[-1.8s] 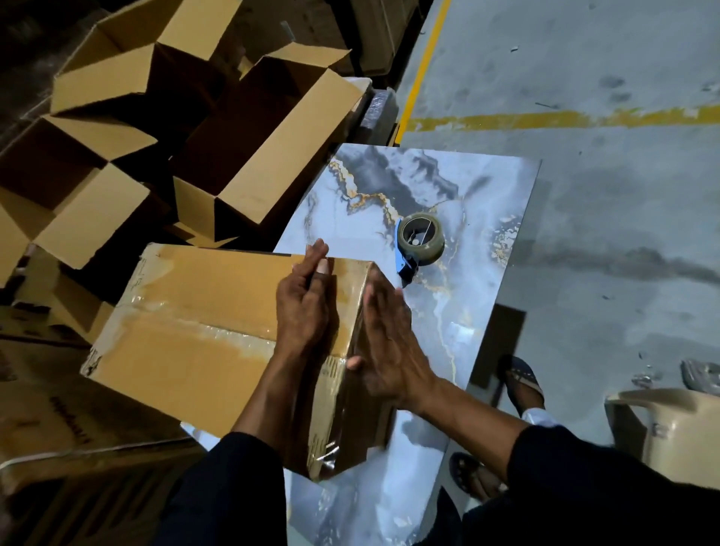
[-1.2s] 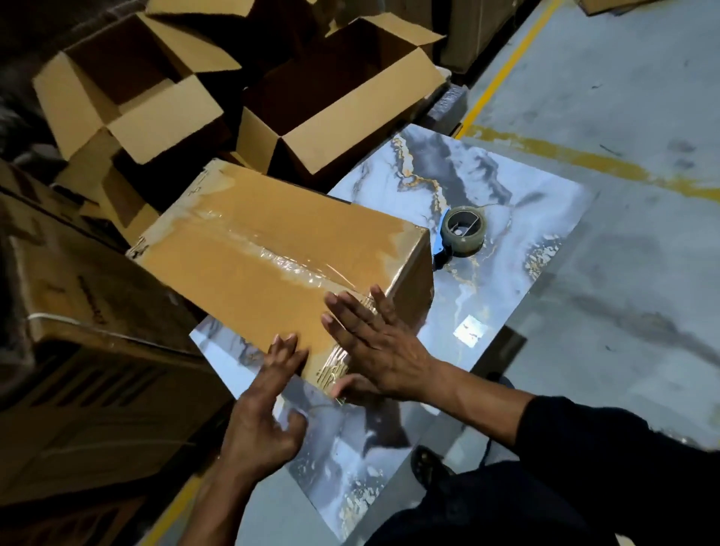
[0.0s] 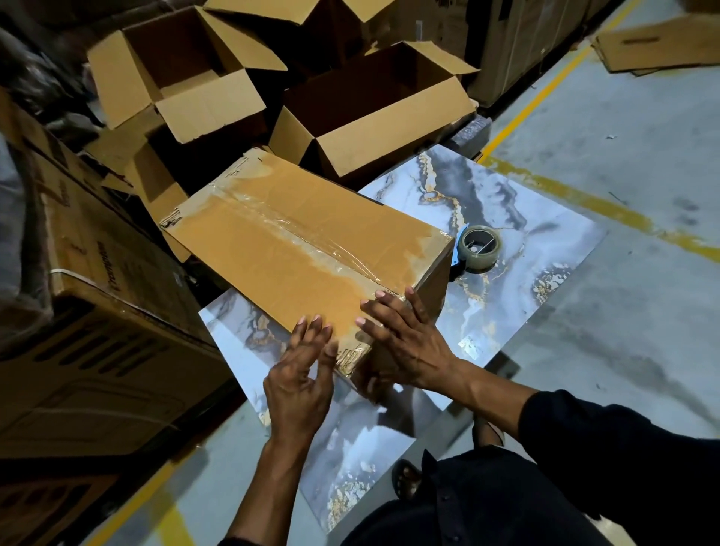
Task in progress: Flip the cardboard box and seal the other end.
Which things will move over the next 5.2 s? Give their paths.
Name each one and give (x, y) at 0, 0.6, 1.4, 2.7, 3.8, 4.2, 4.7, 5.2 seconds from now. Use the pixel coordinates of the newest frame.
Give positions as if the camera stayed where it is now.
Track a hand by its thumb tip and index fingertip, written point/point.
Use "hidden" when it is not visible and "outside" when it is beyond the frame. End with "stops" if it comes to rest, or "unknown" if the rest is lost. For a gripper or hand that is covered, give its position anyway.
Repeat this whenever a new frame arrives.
taped brown cardboard box: (304, 253) (304, 253) (299, 268) (248, 296) (311, 253) (318, 239) stops
blue tape dispenser with roll: (476, 249) (476, 249) (476, 249) (476, 249) (476, 249) (469, 251) (489, 198) (430, 214)
left hand: (339, 343)/(328, 320) (350, 358)/(336, 327) (262, 300)/(252, 301) (272, 321)/(184, 325) (318, 286)/(248, 300) (336, 268)/(279, 277) (453, 214)/(443, 218) (369, 229)/(394, 226)
right hand: (364, 372)/(361, 310) (359, 371)/(362, 306) (401, 266)/(418, 295) (353, 257)/(347, 238) (429, 223)/(425, 237) (472, 246)/(453, 239) (510, 193)/(495, 179) (441, 206)/(417, 182)

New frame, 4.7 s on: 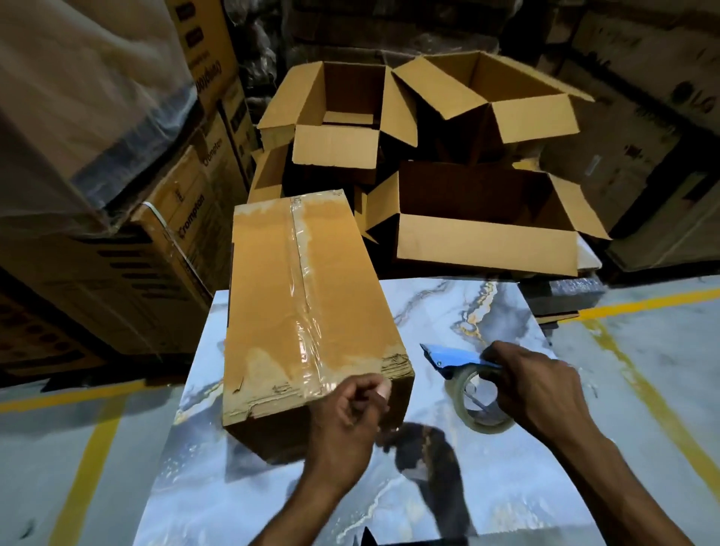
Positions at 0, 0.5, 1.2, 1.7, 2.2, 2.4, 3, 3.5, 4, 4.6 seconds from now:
blue tape dispenser with roll: (475, 385) (362, 370) (320, 360) (341, 376) (334, 379) (327, 379) (383, 376) (418, 370) (486, 359) (479, 399)
left hand: (389, 385)/(387, 378) (299, 343)/(334, 354) (177, 392)/(193, 404) (211, 413)/(218, 432) (228, 451)/(233, 469) (199, 418)/(199, 401) (268, 458)/(262, 399) (367, 437)/(353, 372) (380, 449)/(366, 377) (379, 439)/(367, 378)
right hand: (502, 397)/(491, 372) (379, 369)/(367, 333) (320, 380)/(282, 329) (338, 388)/(301, 349) (323, 395)/(290, 353) (307, 399)/(283, 364) (367, 382)/(359, 376) (421, 375)/(395, 367) (495, 372)/(463, 361) (492, 407)/(486, 397)

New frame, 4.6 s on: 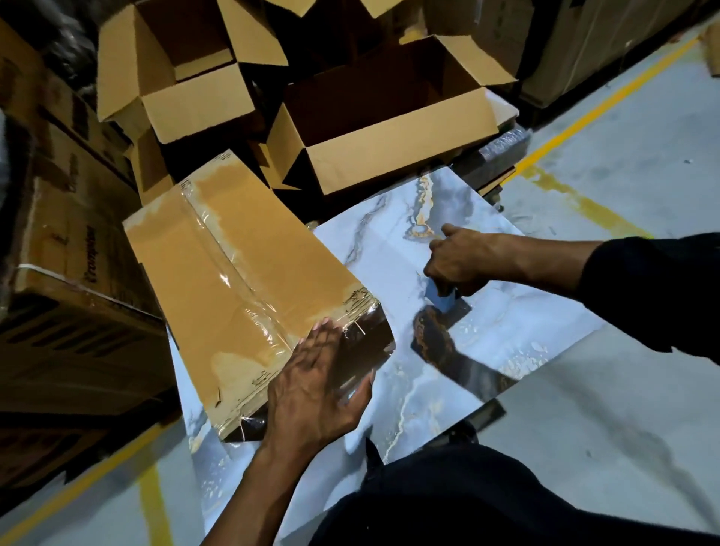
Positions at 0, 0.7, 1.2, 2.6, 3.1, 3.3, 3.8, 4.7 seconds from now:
blue tape dispenser with roll: (450, 290) (448, 318) (450, 301) stops
left hand: (369, 375)/(336, 327) (412, 327)/(384, 304) (369, 267)/(366, 261) (379, 310)/(355, 272) (380, 350)/(345, 276) (302, 336)/(288, 310) (207, 393)/(211, 374) (237, 438)/(214, 376)
right hand: (461, 293)/(453, 287) (454, 304)/(439, 314) (420, 293)/(385, 261) (415, 296)/(405, 286) (368, 325)/(366, 281) (354, 344)/(367, 277) (324, 373)/(286, 337) (283, 425)/(222, 391)

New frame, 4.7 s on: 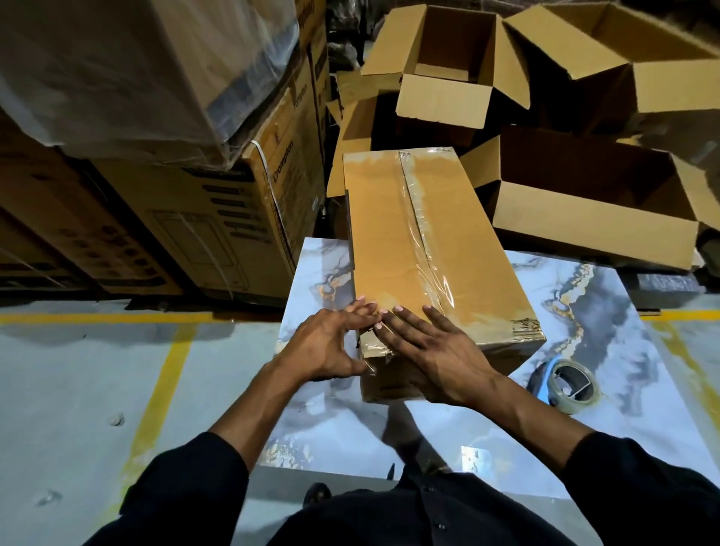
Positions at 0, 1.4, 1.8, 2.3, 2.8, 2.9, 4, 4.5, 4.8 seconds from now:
taped brown cardboard box: (430, 259) (430, 259) (430, 259) (430, 259) (430, 259) (430, 262) (597, 185) outside outside
left hand: (374, 364)/(382, 307) (365, 350)/(354, 324) (360, 330)/(346, 309) (353, 289)/(341, 278) (363, 264)/(350, 270) (370, 256)/(344, 256) (576, 91)/(535, 112) outside outside
right hand: (403, 381)/(382, 322) (387, 351)/(382, 322) (385, 356)/(373, 323) (385, 343)/(382, 309) (452, 274)/(450, 257) (490, 246)/(492, 235) outside/(719, 103) outside outside

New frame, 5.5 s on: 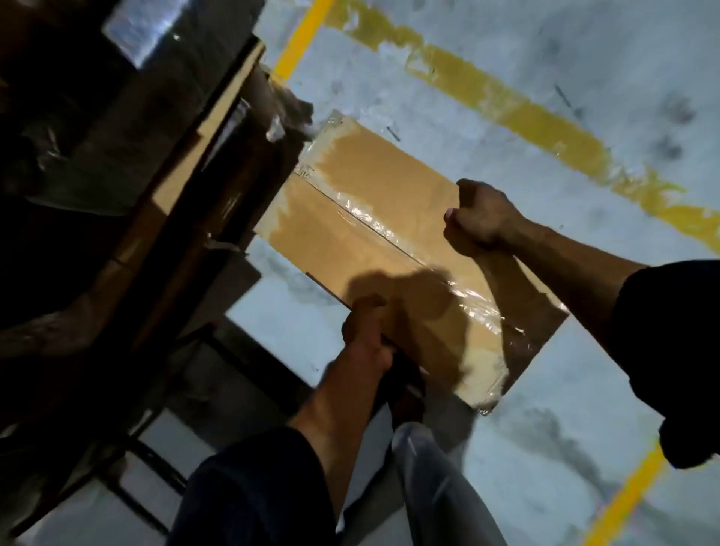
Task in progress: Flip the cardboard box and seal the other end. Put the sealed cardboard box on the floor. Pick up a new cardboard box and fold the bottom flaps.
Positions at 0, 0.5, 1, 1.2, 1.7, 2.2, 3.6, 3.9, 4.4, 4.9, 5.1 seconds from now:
taped brown cardboard box: (399, 253) (400, 235) (404, 242) stops
left hand: (389, 307)/(389, 303) (394, 286)/(393, 283) (390, 269)/(394, 267) (313, 300)/(331, 282) unknown
right hand: (449, 215)/(460, 207) (438, 231)/(451, 201) (442, 258)/(442, 242) (448, 300)/(424, 308) unknown

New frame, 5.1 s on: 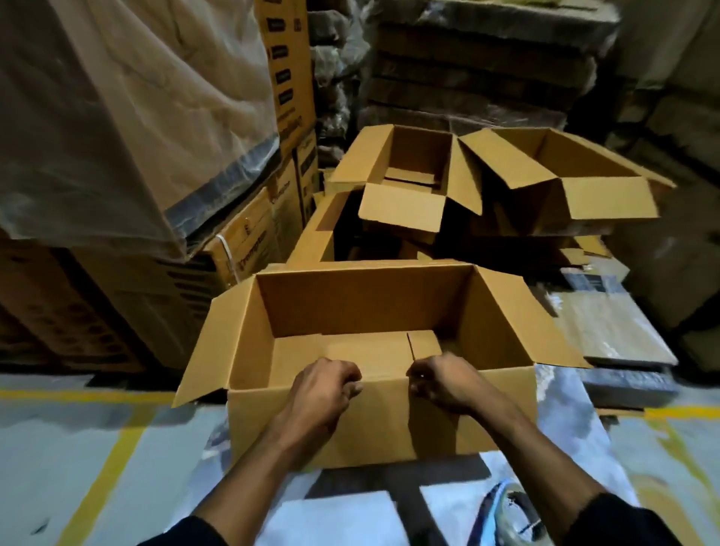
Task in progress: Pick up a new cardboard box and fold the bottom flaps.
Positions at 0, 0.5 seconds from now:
long brown cardboard box with flaps: (377, 355) (358, 407)
left hand: (363, 383)/(361, 378) (459, 399)/(445, 383)
right hand: (413, 388)/(404, 375) (575, 376)/(585, 395)

